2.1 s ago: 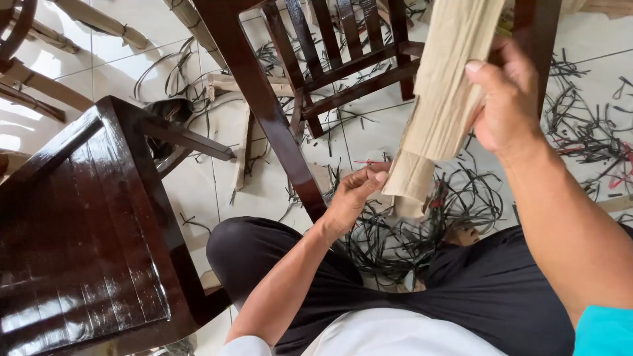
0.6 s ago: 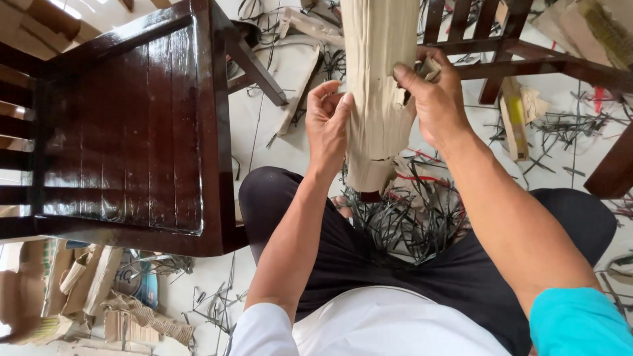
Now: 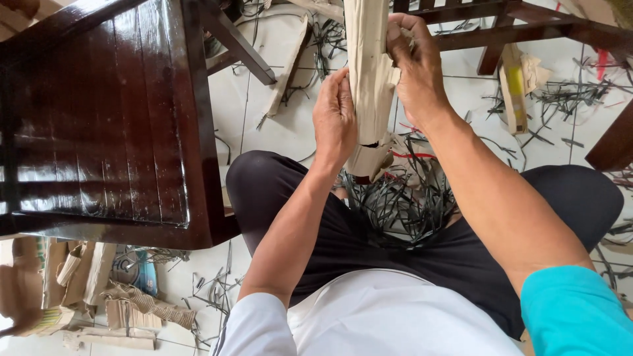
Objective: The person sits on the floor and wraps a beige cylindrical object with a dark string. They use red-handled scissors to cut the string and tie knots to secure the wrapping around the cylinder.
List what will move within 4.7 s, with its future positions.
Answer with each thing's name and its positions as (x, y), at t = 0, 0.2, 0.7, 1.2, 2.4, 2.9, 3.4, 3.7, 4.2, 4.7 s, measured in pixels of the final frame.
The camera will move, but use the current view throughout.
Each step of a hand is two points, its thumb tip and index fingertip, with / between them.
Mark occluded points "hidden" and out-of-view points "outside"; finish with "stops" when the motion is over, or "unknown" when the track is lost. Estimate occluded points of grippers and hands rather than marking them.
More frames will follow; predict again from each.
wrinkled torn cardboard piece: (370, 79) (369, 74) (366, 64) (409, 81) (424, 79) (497, 142) outside (607, 197) (596, 186) (596, 186)
left hand: (345, 85)/(349, 70) (346, 100)/(352, 95) (342, 110)/(351, 127) (381, 145)/(354, 120) (426, 80)/(435, 49) (549, 126)/(525, 80) (421, 6)/outside (400, 23)/(365, 1) unknown
right hand: (392, 30)/(383, 30) (387, 46)/(382, 42) (381, 61)/(382, 45) (422, 87)/(426, 68) outside/(555, 115) (506, 179)/(503, 145) outside outside (622, 63)/(626, 59) outside

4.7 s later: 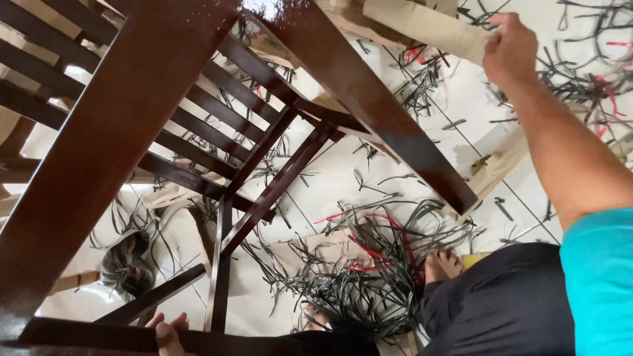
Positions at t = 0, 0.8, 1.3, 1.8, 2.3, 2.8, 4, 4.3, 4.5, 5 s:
smooth beige cardboard sleeve: (430, 28) hidden outside outside outside outside outside outside outside outside
left hand: (162, 320)/(160, 317) outside outside outside outside outside/(229, 346) outside outside/(251, 327) outside/(252, 321) outside/(243, 340)
right hand: (494, 36)/(493, 19) outside outside (290, 341)/(281, 327) (301, 327)/(291, 314) outside/(265, 352) (255, 345)/outside (279, 324)/(274, 335) (281, 328)/(277, 327) outside/(280, 346)

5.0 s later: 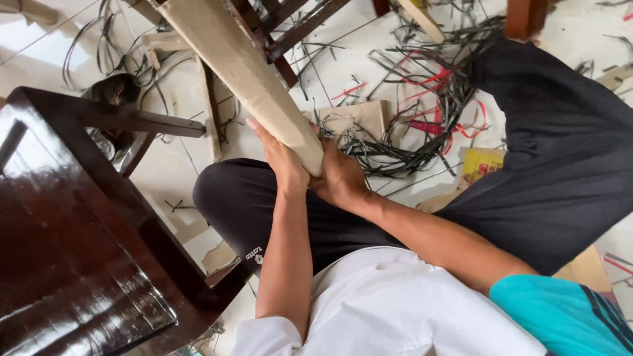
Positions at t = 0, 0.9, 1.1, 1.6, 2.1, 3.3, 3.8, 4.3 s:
smooth beige cardboard sleeve: (247, 81) (238, 71) (236, 70) (230, 74) (232, 77) (248, 86) (242, 88) (250, 86)
tangled bundle of black and red strings: (435, 109) (435, 109) (435, 109) (435, 109) (443, 94) hidden hidden (599, 91)
left hand: (260, 110)/(298, 111) (322, 133)/(305, 126) (321, 128)/(300, 124) (329, 134)/(304, 114) (322, 135)/(303, 123) (335, 133)/(314, 124) (330, 137)/(309, 127) (330, 128)/(317, 132)
right hand: (308, 178)/(320, 144) (302, 178)/(311, 142) (303, 178)/(294, 140) (306, 183)/(297, 156) (414, 115)/(438, 101) unknown

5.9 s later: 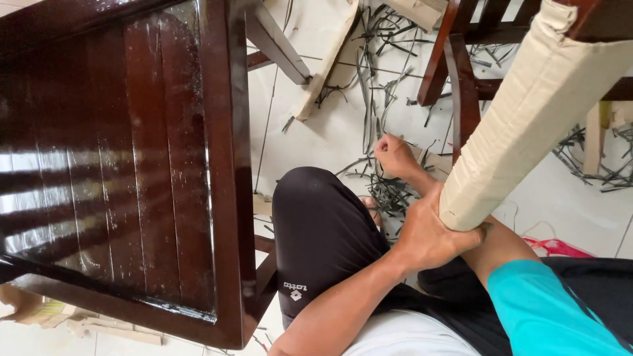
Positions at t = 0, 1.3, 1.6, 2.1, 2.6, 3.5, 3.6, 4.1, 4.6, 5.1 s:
smooth beige cardboard sleeve: (514, 124) (505, 143) (499, 145) (502, 148) (519, 158) (522, 159) (523, 159) (515, 161) (515, 159) (525, 159)
single dark string: (374, 124) outside (516, 202) (505, 195) (505, 199) (521, 225) (520, 221) (491, 213) (569, 178) (547, 212)
left hand: (481, 232)/(460, 196) (502, 240)/(474, 204) (498, 244)/(475, 205) (487, 238)/(467, 203) (498, 248)/(473, 197) (508, 249)/(464, 197) (510, 248)/(462, 198) (505, 244)/(453, 199) (504, 242)/(455, 190) (507, 234)/(445, 186)
right hand: (375, 151)/(378, 152) outside (551, 175)/(570, 168) (553, 193)/(549, 162) (488, 192)/(478, 192) (538, 197)/(534, 164) (519, 200)/(503, 179) (476, 203)/(457, 195) outside/(614, 172) (616, 197)/(613, 216)

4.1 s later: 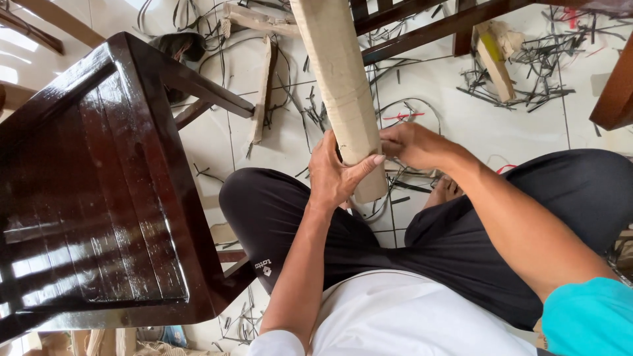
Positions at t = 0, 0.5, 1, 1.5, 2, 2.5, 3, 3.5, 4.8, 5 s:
smooth beige cardboard sleeve: (339, 87) (341, 86) (342, 82) (344, 93) (348, 94) (342, 95) (343, 102) stops
single dark string: (386, 144) (419, 94) (400, 120) (406, 138) (397, 172) (366, 180) (365, 185) (370, 185) (363, 180) (360, 182)
left hand: (386, 157)/(348, 142) (382, 154)/(350, 136) (377, 146)/(338, 134) (383, 153)/(348, 155) (383, 157)/(342, 151) (352, 159)/(340, 160) (353, 176)/(354, 194) (365, 181)/(373, 189) (370, 180)/(367, 191) (366, 182)/(362, 190)
right hand: (380, 144)/(368, 145) (467, 63)/(460, 80) (431, 89)/(435, 103) (446, 138)/(448, 146) (415, 194)/(408, 194) (367, 203)/(368, 204) (366, 204)/(369, 206) (375, 210)/(380, 211) (385, 185)/(372, 176) (381, 184)/(369, 176)

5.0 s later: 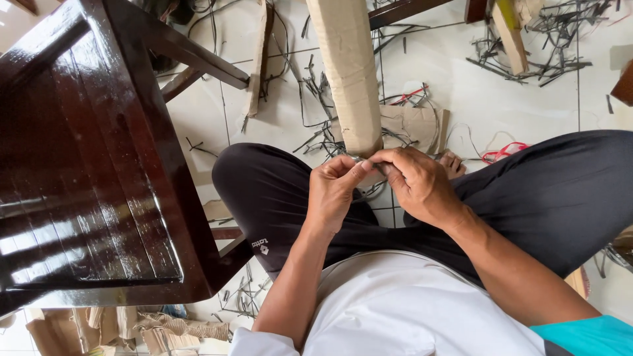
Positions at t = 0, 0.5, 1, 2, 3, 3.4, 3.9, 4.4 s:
single dark string: (363, 160) (368, 158) (369, 152) (363, 136) (367, 148) (364, 152) (377, 150) (371, 149)
left hand: (369, 160)/(365, 169) (377, 161)/(362, 166) (343, 158)/(343, 164) (317, 123)/(325, 140) (327, 125)/(331, 142) (339, 120)/(345, 137) (352, 135)/(353, 146) (359, 145)/(352, 160)
right hand: (386, 162)/(372, 154) (380, 158)/(373, 160) (400, 121)/(394, 134) (406, 93)/(398, 113) (337, 181)/(352, 193) (371, 161)/(392, 172) (421, 136)/(414, 159) (382, 170)/(373, 189)

